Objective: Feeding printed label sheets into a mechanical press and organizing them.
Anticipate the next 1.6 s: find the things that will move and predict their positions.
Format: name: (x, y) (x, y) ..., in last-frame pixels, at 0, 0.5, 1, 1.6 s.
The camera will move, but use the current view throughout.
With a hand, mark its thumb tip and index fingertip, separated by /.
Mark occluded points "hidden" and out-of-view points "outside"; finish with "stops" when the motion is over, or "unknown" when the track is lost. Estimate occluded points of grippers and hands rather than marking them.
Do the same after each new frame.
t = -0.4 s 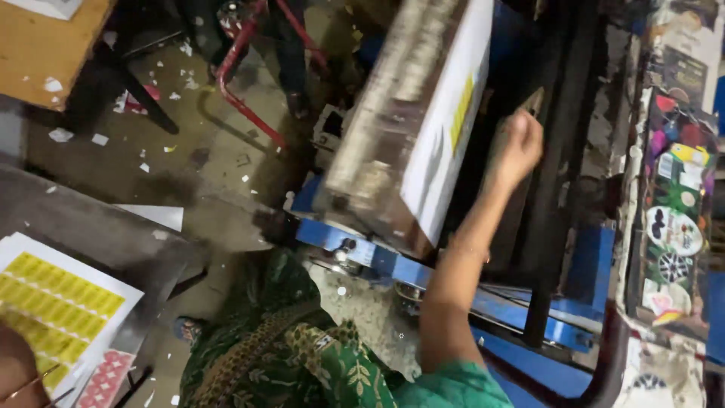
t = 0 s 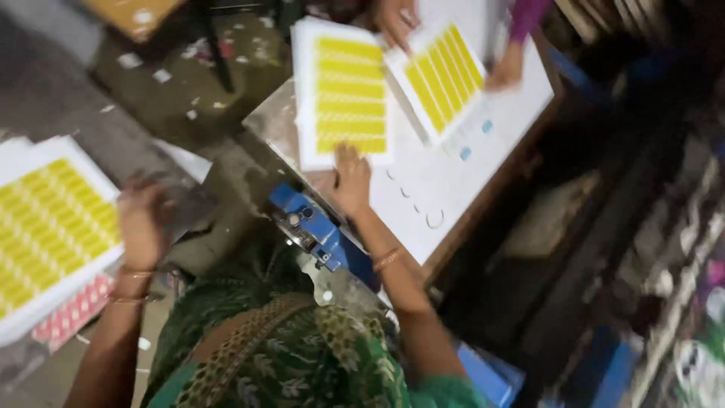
yellow label sheet: (346, 96) (185, 173) (114, 209) (109, 211)
stack of yellow label sheets: (48, 236) (48, 236) (48, 236) (84, 219)
left hand: (174, 204)/(166, 193) (103, 186)/(107, 192) (3, 187)/outside (2, 206)/(0, 192)
right hand: (321, 181)/(348, 146) (131, 242)/(109, 216) (175, 241)/(166, 178) (184, 223)/(177, 193)

